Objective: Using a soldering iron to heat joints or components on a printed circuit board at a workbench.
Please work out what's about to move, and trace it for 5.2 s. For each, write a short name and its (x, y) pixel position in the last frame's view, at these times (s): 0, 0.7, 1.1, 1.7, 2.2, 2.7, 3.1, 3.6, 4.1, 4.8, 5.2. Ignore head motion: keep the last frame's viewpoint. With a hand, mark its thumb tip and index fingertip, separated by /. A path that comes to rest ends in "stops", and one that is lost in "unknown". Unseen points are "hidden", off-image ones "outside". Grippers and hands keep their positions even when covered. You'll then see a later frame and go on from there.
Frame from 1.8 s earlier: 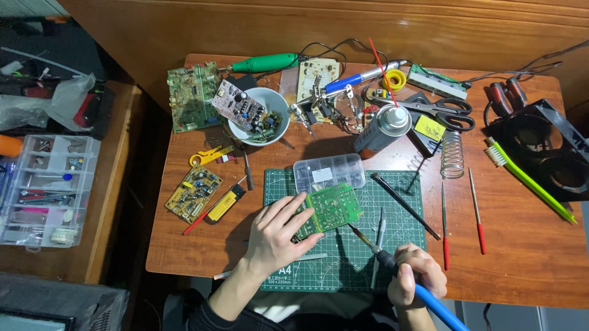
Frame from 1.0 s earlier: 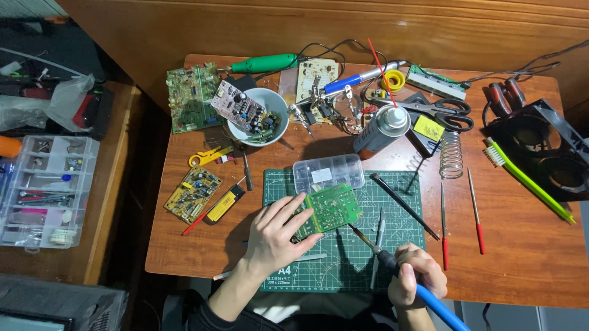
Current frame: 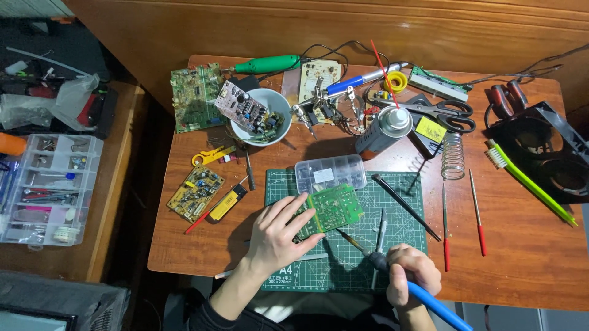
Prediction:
right hand: (397, 265)/(394, 267) (390, 262)/(388, 264) (387, 264)/(387, 264) (385, 264)/(384, 262) (381, 260)/(380, 260) (383, 261)/(382, 261) (387, 263)/(385, 264) (389, 263)/(387, 266) (395, 264)/(392, 266) stops

